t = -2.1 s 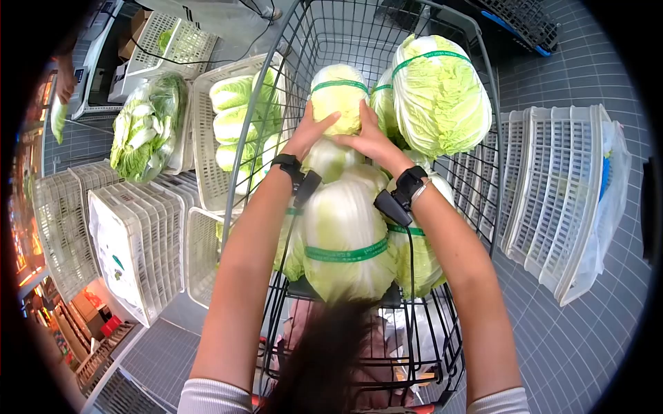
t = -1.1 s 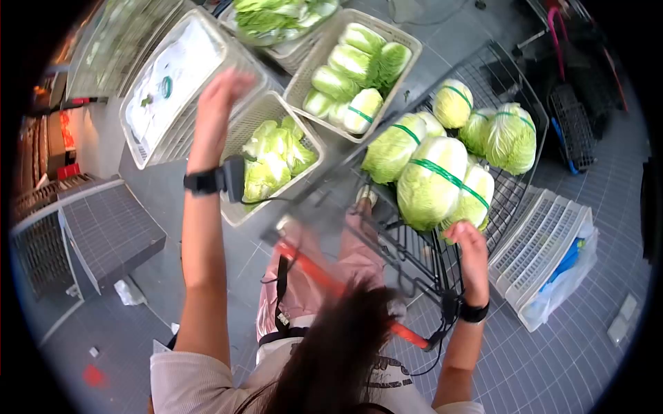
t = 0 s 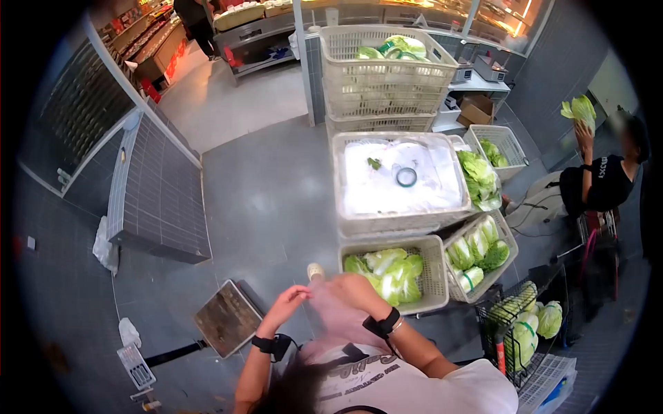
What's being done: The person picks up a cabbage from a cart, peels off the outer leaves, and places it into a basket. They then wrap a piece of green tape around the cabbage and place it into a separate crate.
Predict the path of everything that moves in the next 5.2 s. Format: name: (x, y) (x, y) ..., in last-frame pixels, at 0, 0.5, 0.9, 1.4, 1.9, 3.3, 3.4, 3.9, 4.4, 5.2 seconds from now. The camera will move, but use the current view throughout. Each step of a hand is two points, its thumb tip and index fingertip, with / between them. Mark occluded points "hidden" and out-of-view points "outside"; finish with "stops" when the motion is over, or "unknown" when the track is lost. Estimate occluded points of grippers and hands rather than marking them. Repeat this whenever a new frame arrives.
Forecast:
large napa cabbage: (370, 54) (370, 54) (370, 54) (370, 54) (370, 54) (355, 48) (355, 46) (360, 52) (354, 48) (350, 50)
left hand: (304, 294)/(309, 291) (266, 172)/(270, 174) (275, 99)/(277, 103) (316, 23)/(319, 26) (356, 24)/(359, 27) (343, 41)/(345, 45) (346, 39)/(347, 42) (354, 46)/(364, 49) (339, 39)/(358, 42) (340, 44)/(354, 48)
right hand: (328, 286)/(333, 287) (323, 166)/(327, 173) (329, 134)/(332, 137) (366, 72)/(365, 73) (372, 38)/(373, 40) (345, 48)/(349, 49) (346, 47)/(350, 48) (359, 52)/(365, 52) (343, 57)/(359, 50) (339, 52)/(348, 50)

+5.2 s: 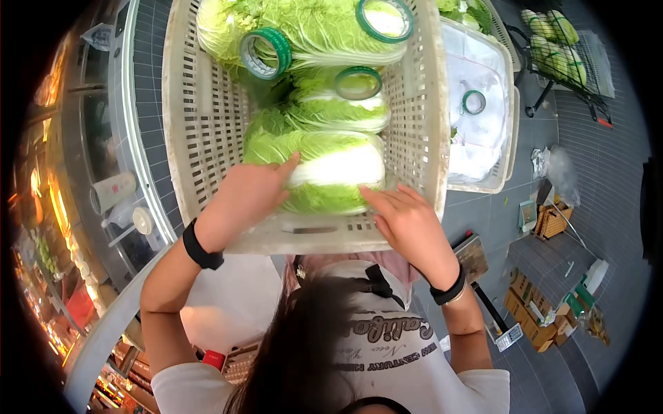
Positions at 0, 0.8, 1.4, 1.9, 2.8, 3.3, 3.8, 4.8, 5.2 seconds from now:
large napa cabbage: (316, 169) (317, 144) (310, 145) (322, 141) (306, 140) (367, 71) (567, 178) (489, 132) (464, 136)
left hand: (281, 197)/(297, 156) (270, 151)/(267, 124) (268, 153)/(269, 118) (303, 174)/(295, 103) (301, 167)/(288, 90) unknown
right hand: (380, 218)/(368, 190) (364, 208)/(380, 162) (357, 150)/(377, 117) (351, 122)/(362, 130) (344, 122)/(364, 132) (462, 338)/(558, 136) (599, 207)/(579, 169) (502, 158)/(497, 153) (485, 160)/(483, 157)

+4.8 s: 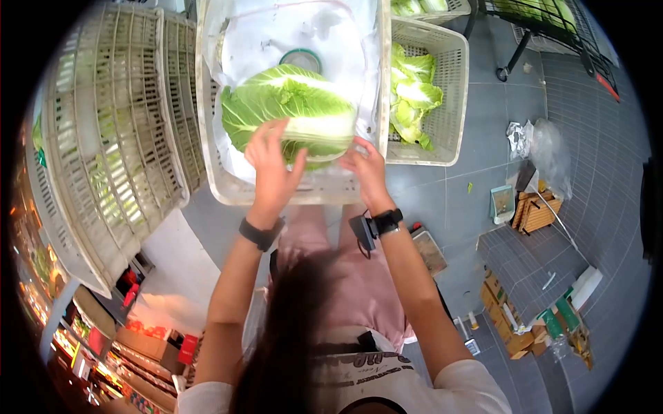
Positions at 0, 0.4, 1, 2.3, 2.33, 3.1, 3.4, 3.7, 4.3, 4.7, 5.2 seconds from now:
large napa cabbage: (290, 114) (289, 122) (290, 123) (288, 122) (288, 123) (302, 121) (309, 143) (325, 135) (320, 150) (274, 111) (290, 129)
left hand: (302, 152)/(286, 121) (312, 209)/(305, 194) (280, 223)/(280, 212) (282, 175)/(297, 162) (278, 175)/(295, 159) (246, 171)/(239, 150) (284, 194)/(263, 170) (297, 184)/(282, 164) (311, 159)/(284, 162) (284, 165)/(204, 176) (290, 209)/(296, 195)
right hand: (351, 148)/(352, 139) (340, 152)/(343, 146) (355, 163)/(352, 163) (320, 89)/(319, 93) (319, 89)/(318, 94) (347, 120)/(331, 100) (344, 122)/(322, 105) (374, 116)/(363, 104) (325, 149)/(320, 112) (348, 61)/(303, 71) (340, 112)/(333, 112)

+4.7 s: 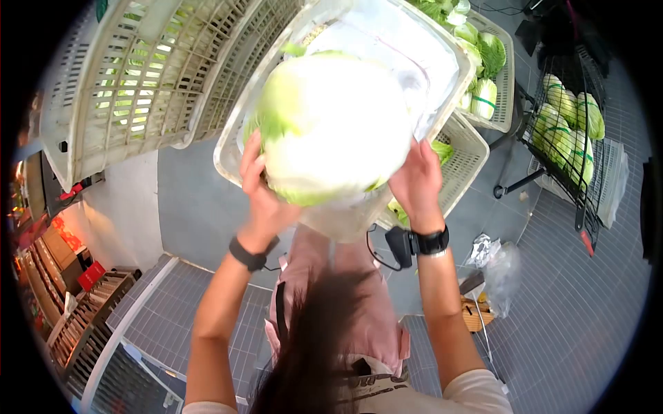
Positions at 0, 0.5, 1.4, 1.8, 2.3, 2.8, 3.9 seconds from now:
large napa cabbage: (334, 129) (317, 145) (304, 151) (304, 151) (304, 151) (304, 151) (318, 139)
dark green cabbage leaf: hidden (293, 146) (284, 164) (326, 209) (315, 213) (354, 267) (400, 281)
left hand: (321, 182)/(260, 149) (281, 214)/(295, 206) (279, 209)/(270, 201) (318, 247)/(308, 226) (320, 250)/(317, 236) (340, 292)/(342, 280) (321, 204)/(328, 172)
right hand: (426, 139)/(386, 120) (370, 160)/(362, 155) (319, 207)/(324, 180) (356, 223)/(360, 199) (368, 227)/(367, 215) (359, 260)/(347, 256) (408, 282)/(415, 283)

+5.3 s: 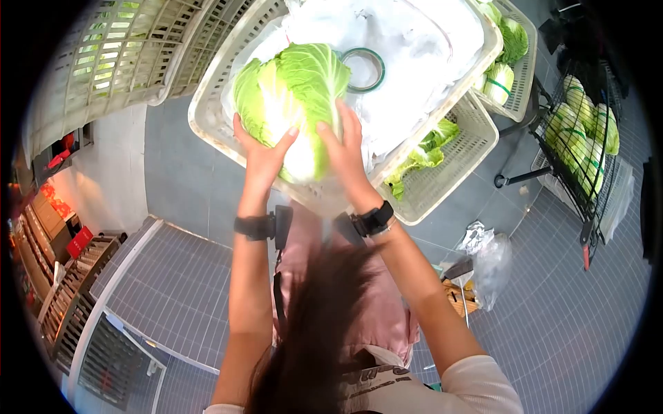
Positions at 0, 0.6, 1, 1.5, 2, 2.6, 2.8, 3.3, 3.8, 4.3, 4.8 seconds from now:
large napa cabbage: (293, 109) (299, 109) (330, 100) (312, 96) (331, 112) (318, 113) (324, 106) (317, 108) (296, 124) (302, 134) (335, 137)
green cabbage leaf: hidden (281, 110) (324, 97) (364, 148) (352, 202) (353, 212) (360, 201) (461, 202) hidden hidden hidden
left hand: (292, 131)/(238, 119) (247, 139)/(274, 119) (281, 106)/(284, 96) (310, 109)/(251, 98) (363, 120)/(320, 65) (327, 112)/(295, 65) (329, 106)/(296, 61) (318, 112)/(292, 66) (284, 156)/(253, 131) (271, 150)/(273, 129) (271, 137)/(319, 120)
right hand: (323, 124)/(342, 105) (319, 168)/(365, 102) (323, 130)/(349, 90) (391, 190)/(384, 173) (366, 240)/(380, 234) (363, 246)/(378, 242) (378, 224)/(391, 221) (460, 210)/(465, 207) (327, 123)/(333, 114) (329, 141)/(336, 116) (346, 231)/(345, 189)

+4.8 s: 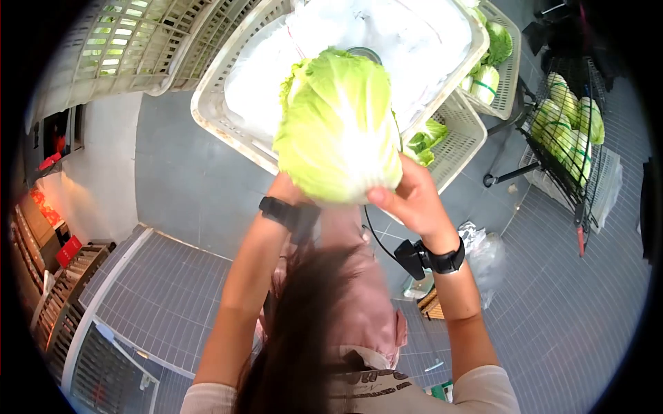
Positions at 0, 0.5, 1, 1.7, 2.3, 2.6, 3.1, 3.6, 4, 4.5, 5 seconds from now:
large napa cabbage: (338, 126) (361, 113) (349, 113) (350, 113) (327, 136) (325, 128) (293, 101) (322, 123) (318, 113) hidden hidden
pale green cabbage leaf: (340, 129) (361, 227) (339, 222) hidden hidden hidden hidden hidden hidden hidden hidden
light green ruffled cabbage leaf: hidden hidden hidden hidden (362, 99) (361, 102) (323, 71) (391, 106) (459, 131) (430, 190) (438, 159)
left hand: (282, 118)/(326, 105) (298, 114)/(345, 106) (326, 123)/(311, 107) (330, 127)/(322, 109) (268, 162)/(296, 138) (252, 146)/(301, 123) (209, 127)/(275, 99) (261, 120)/(304, 117) (271, 116)/(310, 110) unknown
right hand: (364, 197)/(360, 159) (403, 255)/(398, 245) (369, 251)/(364, 246) (400, 132)/(412, 114) (373, 160)/(397, 118) (381, 146)/(384, 113) (344, 123)/(362, 83) (397, 160)/(455, 123) (434, 189)/(440, 167) (430, 197)/(407, 179) (441, 176)/(448, 173)

